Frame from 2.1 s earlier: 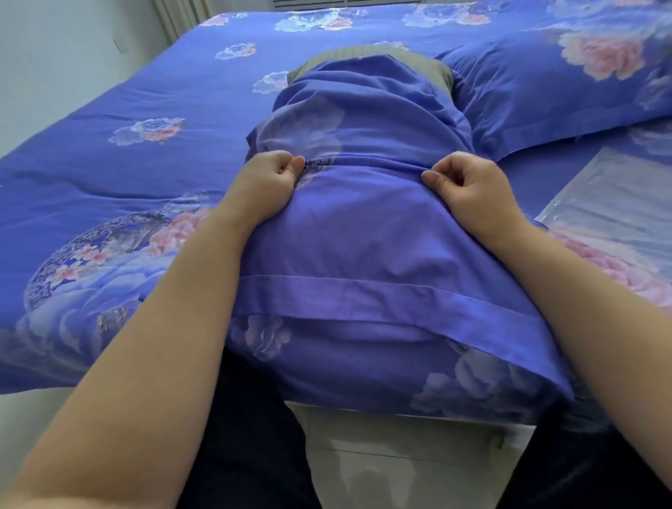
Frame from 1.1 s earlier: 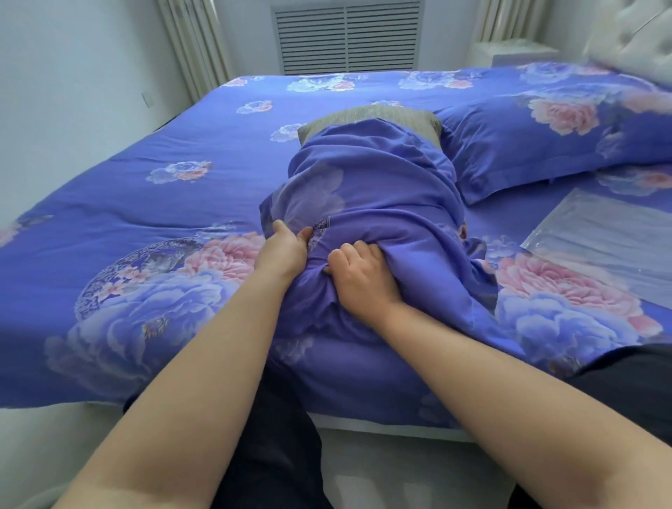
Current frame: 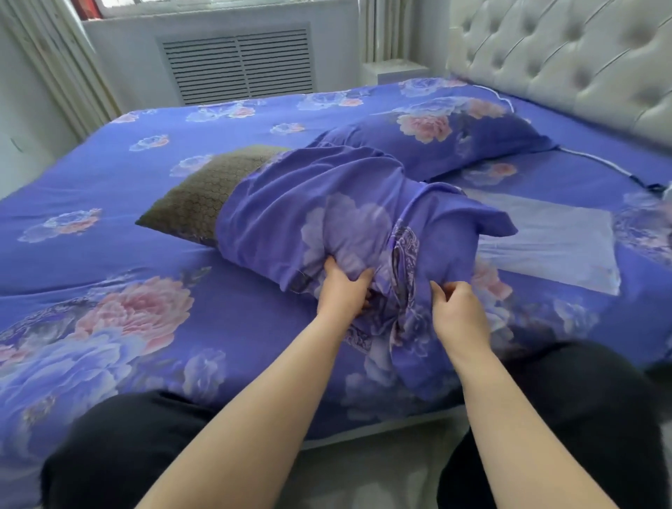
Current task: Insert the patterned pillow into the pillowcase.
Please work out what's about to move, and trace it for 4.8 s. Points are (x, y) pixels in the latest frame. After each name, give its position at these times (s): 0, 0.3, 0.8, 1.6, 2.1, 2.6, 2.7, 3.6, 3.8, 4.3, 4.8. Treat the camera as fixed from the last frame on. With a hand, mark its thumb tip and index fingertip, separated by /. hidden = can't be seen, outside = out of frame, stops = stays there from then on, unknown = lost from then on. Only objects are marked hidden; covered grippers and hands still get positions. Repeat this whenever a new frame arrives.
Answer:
purple floral pillowcase: (357, 226) (355, 226) (360, 219) (378, 221) (328, 241) (339, 240) (340, 239) (339, 247) (335, 248) (326, 233) (320, 211)
dark patterned pillow: (205, 197) (200, 194) (204, 187) (224, 184) (182, 203) (186, 196) (187, 197) (210, 185) (210, 184) (200, 170) (139, 139)
left hand: (375, 264)/(342, 261) (362, 266)/(342, 271) (286, 218)/(259, 228) (312, 208)/(312, 211) (208, 265)/(202, 255) (334, 184)/(310, 161) (330, 190)/(303, 184) (299, 205)/(287, 215) (298, 208)/(286, 216) (281, 193)/(260, 173) (309, 91)/(296, 118)
right hand: (435, 280)/(444, 289) (419, 270)/(442, 291) (430, 253)/(429, 264) (427, 233)/(424, 251) (421, 253)/(429, 280) (429, 243)/(444, 232) (449, 224)/(450, 224) (423, 202)/(428, 208) (414, 205)/(412, 220) (430, 148)/(406, 160) (411, 96)/(414, 140)

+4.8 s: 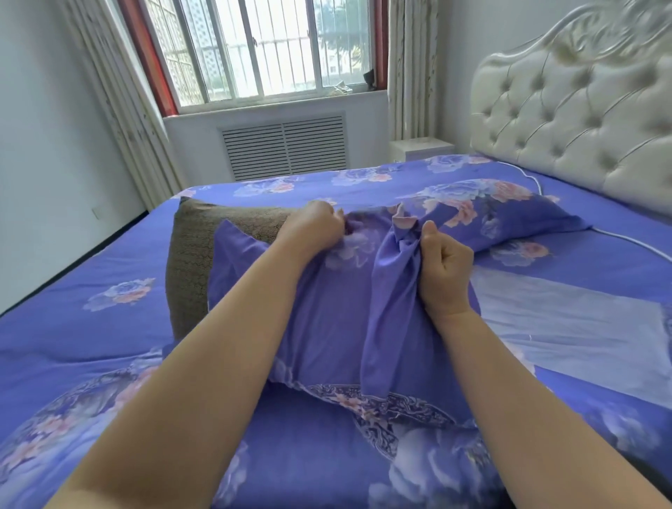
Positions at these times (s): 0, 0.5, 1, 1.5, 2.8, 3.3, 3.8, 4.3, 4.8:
purple floral pillowcase: (346, 315) (343, 313) (332, 319) (337, 309) (346, 322) (311, 317) (318, 333) (304, 261) (370, 344)
dark patterned pillow: (197, 257) (192, 244) (177, 241) (169, 220) (208, 245) (128, 253) (116, 270) (59, 246) (187, 358)
left hand: (340, 207)/(328, 226) (284, 204)/(280, 216) (283, 259)/(259, 265) (240, 211)/(228, 232) (314, 213)/(311, 221) (211, 218)/(206, 224) (260, 253)/(235, 264) (232, 208)/(204, 232) (317, 316)/(290, 308)
right hand: (429, 223)/(434, 261) (453, 237)/(457, 274) (463, 240)/(456, 274) (492, 198)/(473, 231) (488, 244)/(472, 267) (453, 227)/(460, 261) (404, 225)/(435, 211) (353, 233)/(387, 221) (355, 324)/(393, 308)

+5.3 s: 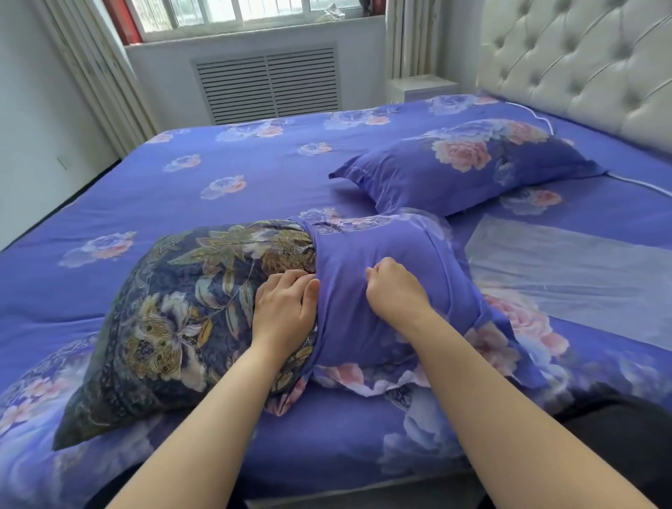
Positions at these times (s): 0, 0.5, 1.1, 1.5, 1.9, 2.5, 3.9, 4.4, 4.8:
purple floral pillowcase: (388, 304) (394, 295) (396, 296) (396, 297) (404, 305) (397, 314) (357, 325) (361, 337) (362, 337)
dark patterned pillow: (194, 320) (197, 315) (199, 317) (199, 321) (199, 326) (195, 270) (296, 216) (299, 219) (300, 221)
left hand: (313, 280)/(315, 282) (310, 261)/(316, 292) (337, 282)/(321, 277) (320, 290)/(323, 290) (319, 287)/(335, 301) (313, 234)/(324, 229) (296, 403)/(277, 404) (304, 389)/(290, 387) (315, 372)/(302, 370)
right hand: (369, 266)/(377, 272) (306, 281)/(309, 295) (378, 308)/(395, 310) (370, 308)/(380, 318) (333, 309)/(343, 323) (369, 299)/(380, 265) (388, 279)/(393, 270) (349, 331)/(346, 317) (343, 296)/(345, 287)

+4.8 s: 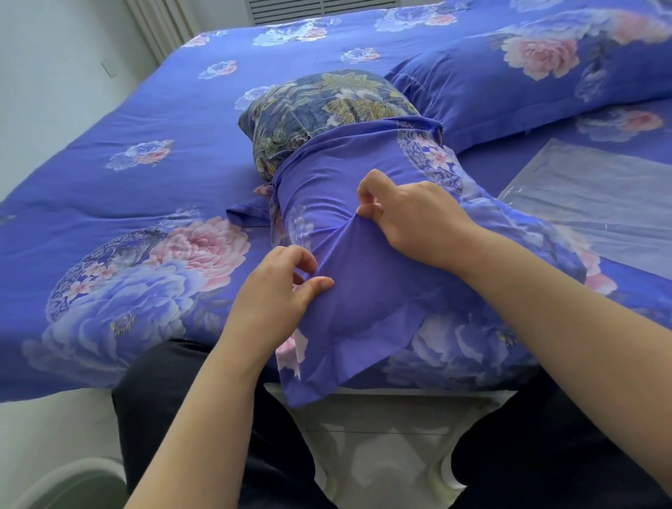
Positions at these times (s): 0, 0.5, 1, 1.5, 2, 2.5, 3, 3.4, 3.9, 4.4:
purple floral pillowcase: (378, 247) (374, 238) (382, 230) (367, 234) (371, 240) (364, 234) (344, 246) (338, 239) (340, 243) (351, 251)
dark patterned pillow: (320, 110) (328, 104) (337, 100) (340, 104) (339, 104) (342, 102) (335, 109) (334, 109) (344, 116) (338, 110)
left hand: (327, 277)/(314, 272) (304, 216)/(302, 236) (330, 222)/(295, 244) (395, 217)/(380, 219) (373, 205)/(357, 222) (324, 213)/(316, 218) (268, 202)/(265, 206) (299, 183)/(296, 194) (303, 177)/(297, 190) (326, 206)/(311, 203)
right hand: (361, 201)/(366, 193) (370, 219)/(372, 198) (455, 196)/(465, 204) (437, 250)/(438, 243) (434, 212)/(415, 234) (433, 214)/(440, 217) (355, 228)/(360, 194) (376, 183)/(378, 185) (354, 207)/(379, 206) (399, 161)/(412, 179)

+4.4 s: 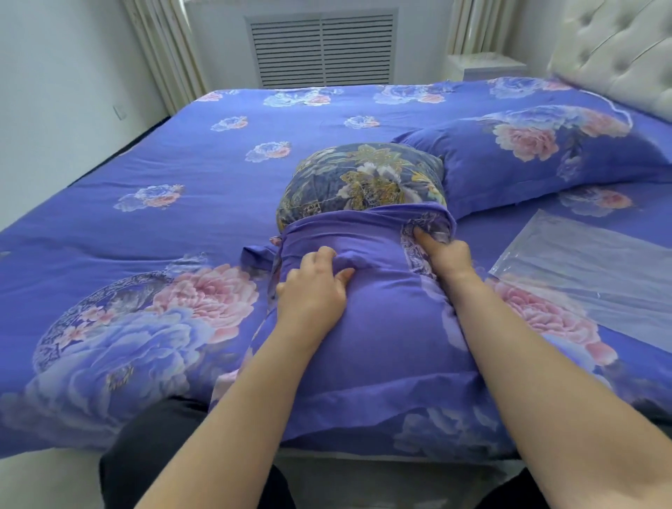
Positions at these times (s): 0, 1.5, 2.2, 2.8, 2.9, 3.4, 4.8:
purple floral pillowcase: (368, 310) (289, 261) (303, 262) (321, 266) (316, 270) (336, 280) (345, 295)
dark patterned pillow: (362, 180) (463, 273) (478, 276) (526, 278) (522, 276) (540, 287) (542, 250)
left hand: (349, 267)/(333, 262) (263, 294)/(261, 301) (212, 268)/(217, 261) (200, 263)/(202, 267) (195, 269)/(198, 268) (243, 224)/(239, 222) (245, 180)/(242, 194)
right hand: (414, 228)/(424, 243) (354, 296)/(357, 315) (357, 296)/(347, 317) (442, 264)/(449, 269) (415, 243)/(431, 262) (460, 264)/(459, 276) (376, 177)/(378, 190)

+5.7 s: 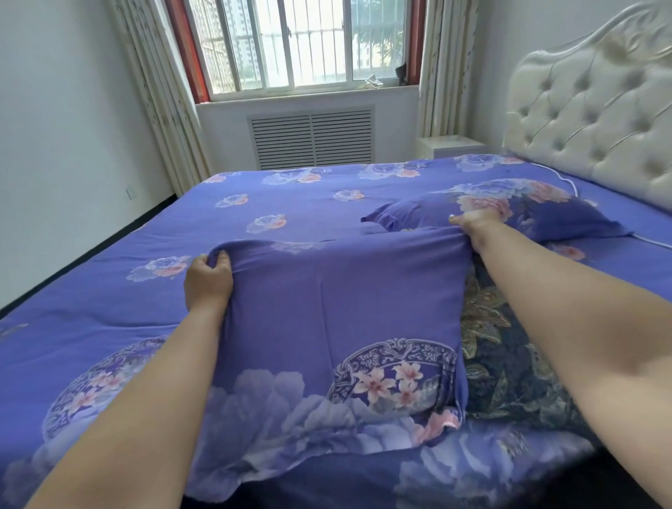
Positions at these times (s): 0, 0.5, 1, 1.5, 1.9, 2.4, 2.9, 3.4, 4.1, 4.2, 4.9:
purple floral pillowcase: (336, 341) (328, 325) (331, 332) (349, 331) (343, 338) (356, 353) (324, 317) (314, 325) (303, 309) (300, 305) (302, 319)
dark patterned pillow: (509, 341) (477, 338) (507, 313) (540, 335) (513, 313) (529, 297) (490, 313) (467, 314) (479, 310) (480, 312) (484, 321)
left hand: (222, 252)/(222, 271) (288, 283)/(278, 272) (314, 293)/(302, 276) (367, 323)/(345, 285) (370, 322)/(348, 286) (349, 260)/(328, 276) (292, 224)/(284, 250) (259, 237)/(257, 246) (161, 218)/(167, 238) (156, 214)/(162, 238) (159, 239)/(162, 257)
right hand: (440, 215)/(459, 218) (410, 256)/(409, 266) (420, 289)/(430, 293) (466, 291)/(485, 273) (444, 291)/(465, 303) (467, 275)/(474, 286) (371, 216)/(402, 229) (356, 230)/(367, 234) (406, 182)/(402, 202) (393, 188)/(396, 195) (365, 199)/(372, 197)

